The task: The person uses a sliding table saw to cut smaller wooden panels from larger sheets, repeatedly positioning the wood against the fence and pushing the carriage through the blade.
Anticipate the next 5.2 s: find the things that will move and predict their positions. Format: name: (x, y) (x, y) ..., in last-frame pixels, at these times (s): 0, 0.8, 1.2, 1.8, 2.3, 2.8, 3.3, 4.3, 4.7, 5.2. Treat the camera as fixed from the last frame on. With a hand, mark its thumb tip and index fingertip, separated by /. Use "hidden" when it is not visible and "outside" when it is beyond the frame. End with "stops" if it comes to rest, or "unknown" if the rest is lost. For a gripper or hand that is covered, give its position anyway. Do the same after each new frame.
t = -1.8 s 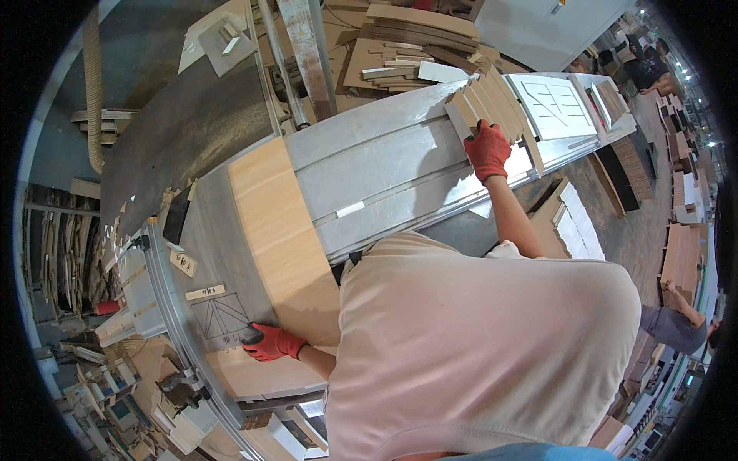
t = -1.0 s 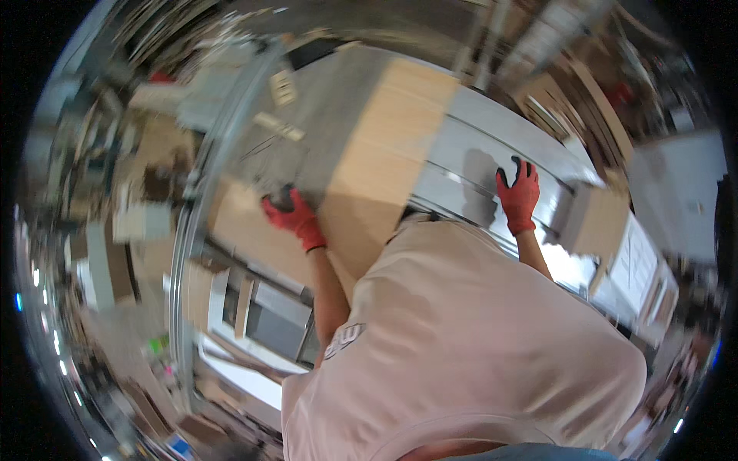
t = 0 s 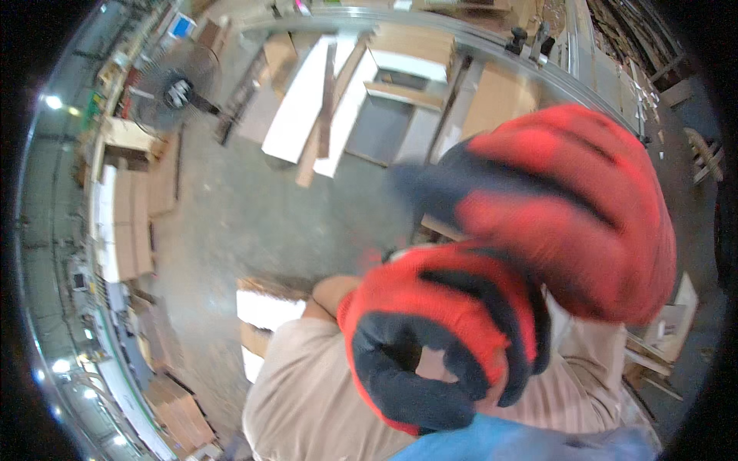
white-edged wooden strip: (404, 96) (404, 96) (404, 96) (404, 96) (404, 96) (404, 96) (404, 96) (480, 171) (503, 200) (586, 204)
left hand: (536, 444)/(566, 420) (565, 388)/(580, 373) (566, 378)/(582, 362) (552, 392)/(578, 371) (522, 396)/(540, 386) (442, 290)/(453, 228) (327, 26)/outside (483, 160)/(469, 120) (515, 179)/(507, 139) (555, 213)/(567, 187)
right hand: (499, 224)/(448, 188) (430, 365)/(321, 437) (380, 358)/(201, 399) (443, 169)/(439, 147) (439, 184)/(437, 162) (434, 209)/(434, 186) (441, 214)/(440, 196) (487, 206)/(491, 184) (507, 222)/(512, 202) (585, 228)/(601, 223)

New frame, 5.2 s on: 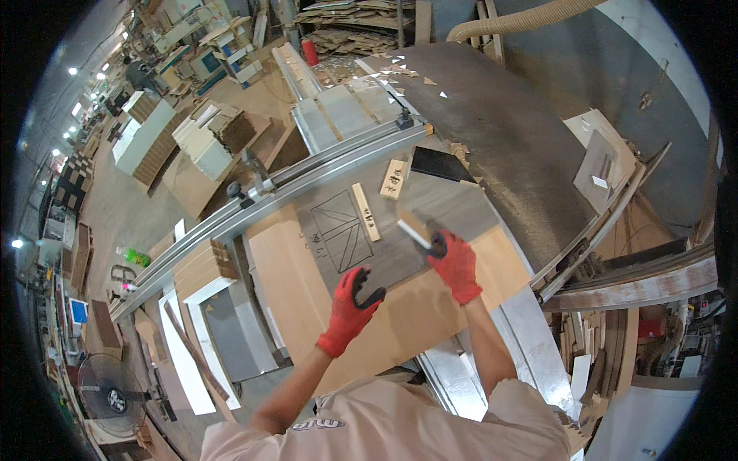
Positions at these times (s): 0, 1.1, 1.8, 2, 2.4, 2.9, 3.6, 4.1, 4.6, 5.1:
white-edged wooden strip: (416, 232) (452, 186) (455, 188) (451, 186) (455, 187) (454, 186) (454, 184) (449, 182) (451, 180) (456, 184)
left hand: (381, 294)/(368, 266) (440, 197)/(439, 181) (379, 165)/(374, 149) (325, 150)/(310, 139) (320, 156)/(305, 156) (319, 154)/(304, 156) (316, 153)/(303, 157) (316, 153)/(301, 154) (319, 153)/(304, 153) (323, 160)/(309, 154)
right hand: (429, 257)/(439, 234) (482, 193)/(502, 185) (448, 195)/(448, 186) (448, 194)/(448, 186) (443, 192)/(446, 182) (439, 191)/(439, 184) (434, 188)/(435, 188) (435, 186)/(436, 186) (439, 185)/(439, 186) (446, 190)/(450, 179)

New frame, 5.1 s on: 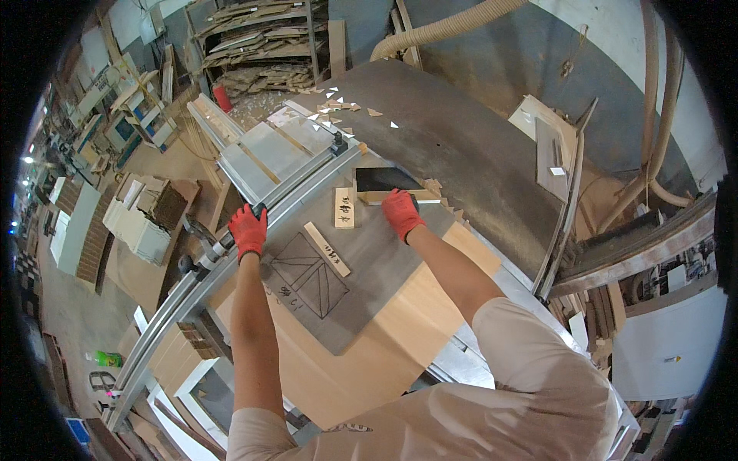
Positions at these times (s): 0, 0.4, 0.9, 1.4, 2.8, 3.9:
white-edged wooden strip: (399, 197) (404, 198) (395, 199) (387, 203) (546, 373) hidden
left hand: (263, 211)/(247, 208) (282, 250)/(262, 225) (322, 330)/(294, 317) (319, 329)/(292, 316) (293, 312)/(272, 301) (307, 334)/(284, 323)
right hand: (392, 206)/(392, 194) (395, 203)/(396, 193) (423, 214)/(437, 188) (402, 218)/(405, 198) (531, 365)/(539, 359) (435, 333)/(434, 320)

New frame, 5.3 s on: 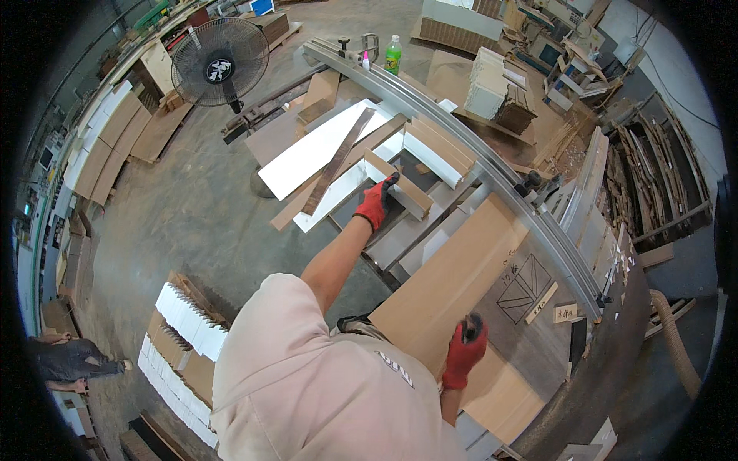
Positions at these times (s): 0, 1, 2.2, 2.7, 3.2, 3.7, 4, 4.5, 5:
white-edged wooden strip: (400, 182) (403, 177) (553, 352) (561, 356) (561, 359) (563, 353) (561, 354) (562, 355) (562, 347)
left hand: (391, 177)/(391, 182) (374, 211)/(365, 193) (525, 359)/(543, 353) (551, 342)/(563, 341) (555, 342)/(563, 343) (554, 340)/(561, 336) (565, 262)/(576, 244) (546, 246)/(558, 215) (546, 244)/(559, 214)
right hand: (460, 323)/(472, 315) (416, 207)/(418, 199) (541, 376)/(558, 371) (553, 377)/(566, 389) (552, 383)/(566, 387) (559, 352)/(564, 349) (557, 351)/(560, 349) (559, 348)/(564, 348) (558, 340)/(565, 340)

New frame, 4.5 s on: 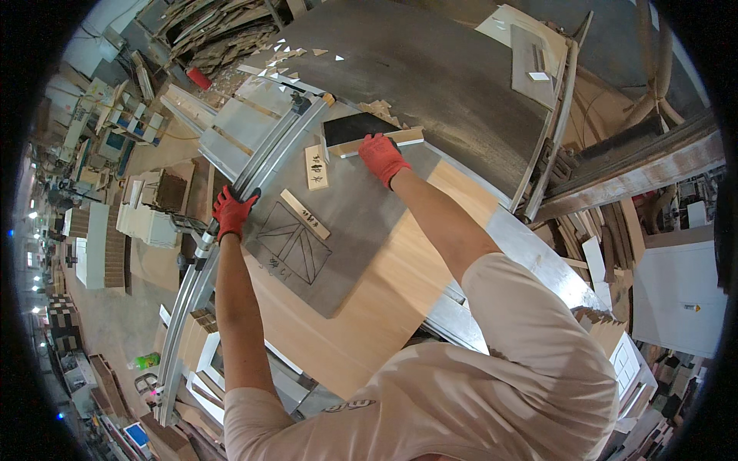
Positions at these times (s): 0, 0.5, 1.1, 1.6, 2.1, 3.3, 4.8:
sliding saw carriage with fence and jig board: (346, 230) (341, 224) (334, 216) (332, 213) (341, 217) (346, 227) (341, 218)
white-edged wooden strip: (378, 143) (371, 140) (358, 138) (357, 137) (368, 138) (368, 150) (559, 338)
left hand: (256, 198)/(222, 187) (255, 196)/(222, 186) (251, 189)/(221, 181) (251, 187)/(221, 178) (256, 188)/(226, 179) (378, 316)/(355, 299) (361, 308)/(344, 294)
right hand: (368, 152)/(369, 141) (362, 149)/(361, 138) (351, 145)/(350, 135) (353, 145)/(351, 134) (364, 146)/(365, 142) (392, 166)/(390, 141) (547, 314)/(558, 314)

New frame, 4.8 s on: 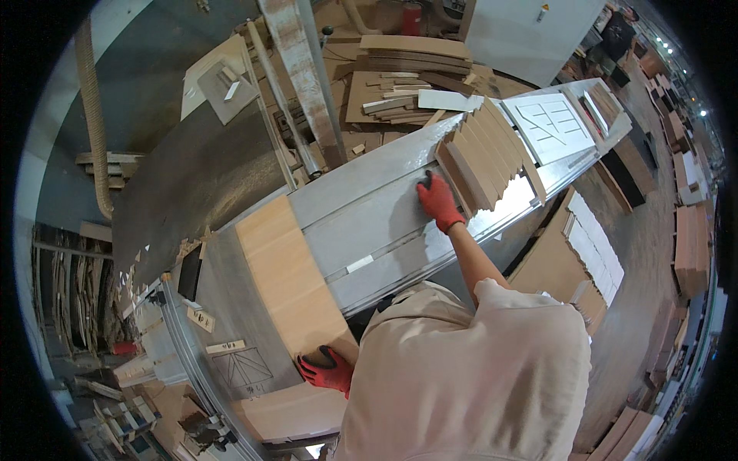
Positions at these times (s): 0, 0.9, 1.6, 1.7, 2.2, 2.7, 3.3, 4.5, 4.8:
white-edged wooden strip: hidden outside outside outside outside outside (239, 314) (211, 264) (209, 268)
left hand: (321, 348)/(300, 354) (355, 451)/(359, 457) (390, 429)/(392, 436) (389, 427)/(391, 432) outside outside (289, 355)/(270, 366) (219, 277)/(204, 276) (218, 282)/(207, 275)
right hand: (421, 184)/(430, 171) (306, 345)/(295, 346) (350, 458)/outside (346, 459)/outside outside (343, 450)/(336, 455) (265, 294)/(247, 283) (223, 232)/(218, 216) (221, 249)/(205, 237)

